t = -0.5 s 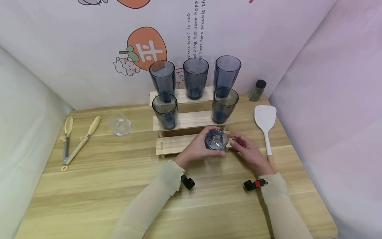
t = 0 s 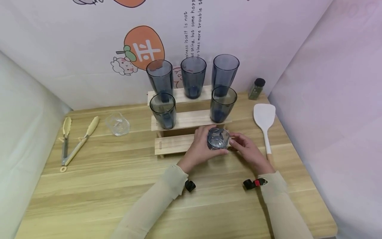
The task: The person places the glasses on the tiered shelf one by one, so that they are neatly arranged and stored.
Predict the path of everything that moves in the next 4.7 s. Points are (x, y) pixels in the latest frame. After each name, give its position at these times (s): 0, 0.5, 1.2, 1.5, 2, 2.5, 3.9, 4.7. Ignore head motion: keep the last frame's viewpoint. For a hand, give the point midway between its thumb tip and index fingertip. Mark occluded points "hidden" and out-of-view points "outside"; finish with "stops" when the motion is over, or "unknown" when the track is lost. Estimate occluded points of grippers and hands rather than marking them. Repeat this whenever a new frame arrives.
short clear faceted glass: (118, 125) (118, 125) (118, 125) (118, 125) (118, 125) (117, 125) (126, 142) (128, 146)
left hand: (225, 138) (222, 137) (192, 143) (151, 141) (116, 121) (119, 119) (131, 136) (133, 141)

